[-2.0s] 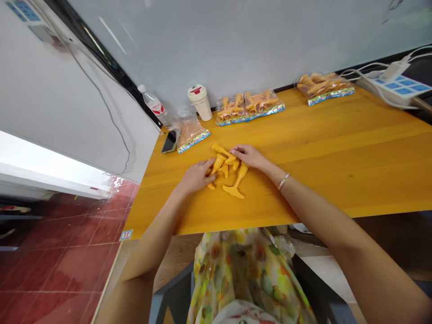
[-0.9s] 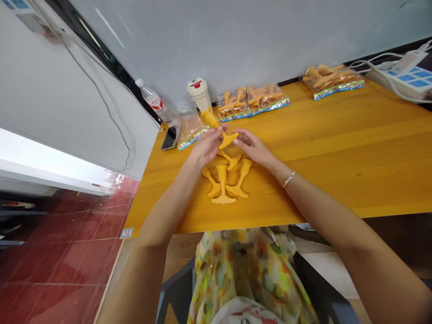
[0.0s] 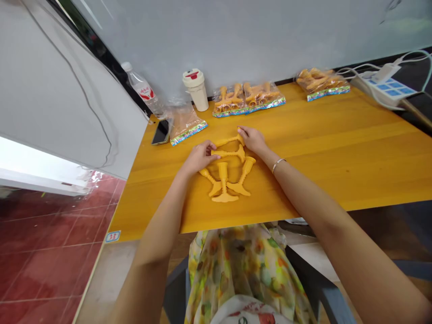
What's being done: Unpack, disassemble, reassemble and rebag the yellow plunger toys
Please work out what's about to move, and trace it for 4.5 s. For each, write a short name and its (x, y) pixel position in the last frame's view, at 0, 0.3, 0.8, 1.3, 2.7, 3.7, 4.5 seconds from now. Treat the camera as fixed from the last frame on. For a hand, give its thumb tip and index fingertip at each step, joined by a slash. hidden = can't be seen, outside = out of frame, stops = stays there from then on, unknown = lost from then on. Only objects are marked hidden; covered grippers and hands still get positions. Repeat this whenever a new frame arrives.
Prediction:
yellow T-handled corkscrew toy: (228, 140) (220, 138) (220, 140) (218, 140) stops
yellow T-handled corkscrew toy: (228, 153) (218, 147) (220, 151) (220, 149) stops
yellow T-handled corkscrew toy: (223, 183) (223, 183) (223, 183) (223, 183) (222, 162) stops
yellow T-handled corkscrew toy: (211, 180) (211, 180) (211, 180) (211, 180) (211, 180) (209, 178) (230, 171)
yellow T-handled corkscrew toy: (243, 177) (243, 177) (243, 177) (243, 177) (243, 177) (243, 177) (264, 164)
left hand: (221, 157)/(216, 151) (213, 151)/(208, 149) (211, 157)/(208, 150) (210, 150)/(208, 144) (215, 164)/(211, 155) (215, 178)/(213, 175) (230, 173)/(232, 173)
right hand: (237, 130)/(236, 129) (230, 132)/(228, 128) (232, 138)/(231, 126) (232, 138)/(227, 132) (233, 138)/(230, 133) (232, 138)/(229, 135) (259, 171)/(264, 169)

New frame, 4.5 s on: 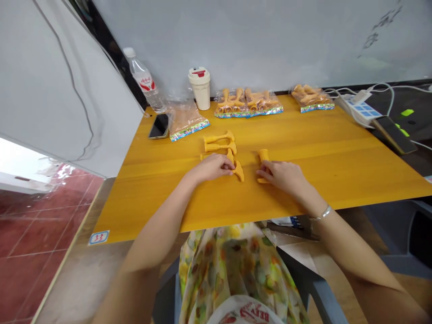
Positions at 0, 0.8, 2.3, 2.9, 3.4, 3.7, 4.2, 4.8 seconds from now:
yellow T-handled corkscrew toy: (227, 156) (227, 156) (217, 158) stops
yellow T-handled corkscrew toy: (264, 165) (217, 184) stops
left hand: (232, 172)/(234, 172) (194, 128)/(202, 129) (189, 128)/(200, 126) (191, 128)/(201, 126) (188, 130)/(199, 125) (189, 130)/(196, 125) (186, 130)/(195, 126) (186, 128)/(197, 127)
right hand: (259, 171)/(263, 170) (221, 176)/(216, 169) (232, 129)/(230, 127) (233, 129)/(230, 128) (234, 131)/(231, 128) (232, 133)/(231, 128) (238, 130)/(236, 126) (237, 131)/(236, 127)

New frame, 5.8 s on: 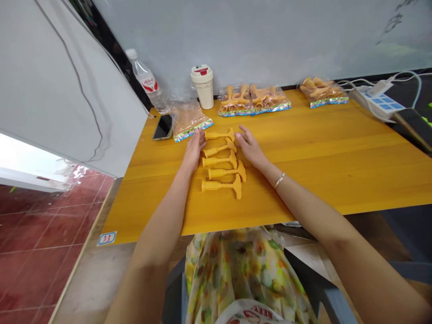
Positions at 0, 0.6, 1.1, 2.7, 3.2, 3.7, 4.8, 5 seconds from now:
yellow T-handled corkscrew toy: (220, 135) (220, 135) (221, 135) (249, 132) (250, 133) (250, 133) (255, 132) (255, 132)
left hand: (195, 128)/(204, 128) (196, 128)/(205, 129) (213, 139)/(212, 131) unknown
right hand: (236, 134)/(234, 127) (228, 147)/(228, 152) (238, 137)/(237, 140) (257, 138)/(250, 138) (260, 137)/(250, 135) (254, 135)/(248, 133) (226, 162)/(227, 161) (228, 156)/(225, 153)

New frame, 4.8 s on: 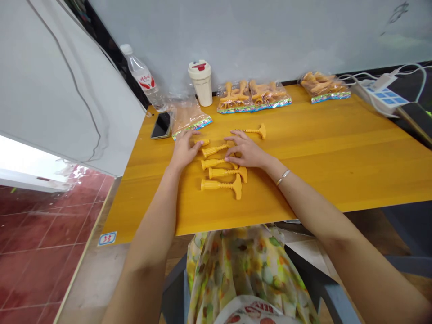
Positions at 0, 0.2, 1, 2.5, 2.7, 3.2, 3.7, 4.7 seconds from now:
yellow T-handled corkscrew toy: (217, 149) (217, 150) (223, 141) (249, 131) (248, 135) (252, 136) stops
yellow T-handled corkscrew toy: (217, 163) (217, 163) (217, 163) (217, 163) (217, 163) (217, 163) (217, 163) (227, 144)
left hand: (202, 142)/(200, 135) (204, 142)/(202, 136) (216, 144)/(215, 138) (208, 144)/(199, 140) (211, 147)/(203, 143) (208, 150)/(204, 144) (205, 149)/(201, 130) (221, 148)/(222, 142)
right hand: (226, 160)/(226, 159) (228, 154)/(225, 151) (230, 135)/(232, 128) (253, 134)/(252, 135) (253, 139)/(250, 139) (251, 145)/(252, 143) (251, 145)/(250, 139) (236, 139)/(233, 140)

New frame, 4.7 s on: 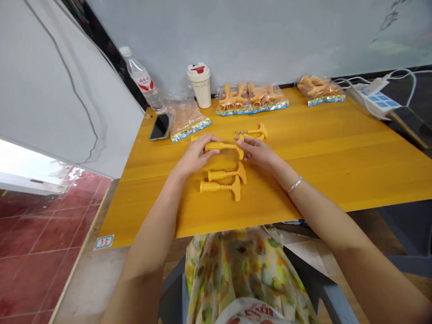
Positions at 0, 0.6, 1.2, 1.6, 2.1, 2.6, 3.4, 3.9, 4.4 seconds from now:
yellow T-handled corkscrew toy: (225, 146) (238, 135) (248, 144) (250, 145) (244, 143) (246, 145) stops
yellow T-handled corkscrew toy: (227, 174) (227, 174) (227, 174) (227, 174) (227, 174) (227, 174) (226, 171) (225, 158) (227, 144)
yellow plastic sleeve cap: hidden (193, 139) (208, 155) (207, 155) (206, 154) (205, 153) (208, 151) stops
left hand: (220, 150)/(220, 144) (194, 128)/(189, 140) (210, 159)/(206, 155) (208, 159)/(206, 155) (206, 158)/(205, 154) (204, 155)/(206, 148) (220, 178)/(220, 173) (223, 164)/(225, 158) (219, 152)/(220, 144)
right hand: (235, 141)/(232, 141) (248, 142)/(238, 143) (243, 154)/(245, 148) (244, 153)/(246, 139) (245, 154)/(242, 145) (247, 148)/(250, 138) (229, 162)/(220, 166) unknown

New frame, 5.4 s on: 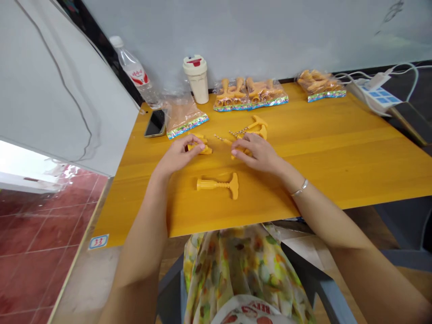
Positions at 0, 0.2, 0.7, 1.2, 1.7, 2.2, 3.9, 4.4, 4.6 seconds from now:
yellow T-handled corkscrew toy: (232, 143) (238, 146) (240, 148) (242, 145) hidden hidden (239, 155) stops
yellow T-handled corkscrew toy: (218, 184) (218, 184) (218, 184) (218, 184) (227, 157) (224, 158) (227, 147) stops
yellow plastic sleeve cap: (200, 149) (207, 154) (206, 158) hidden hidden hidden hidden hidden hidden
left hand: (206, 146)/(202, 148) (213, 158)/(210, 152) (206, 162)/(210, 153) (219, 182)/(216, 171) (224, 157)/(224, 155) (216, 159)/(216, 158) (223, 160)/(220, 159) (222, 156)/(220, 155) (221, 156)/(220, 155)
right hand: (232, 150)/(232, 151) (232, 153)/(235, 150) (235, 155)/(238, 152) (237, 154)/(240, 147) (232, 147)/(226, 146) (227, 162)/(230, 157) (237, 142)/(231, 136) (239, 136)/(234, 127) (239, 137)/(234, 129)

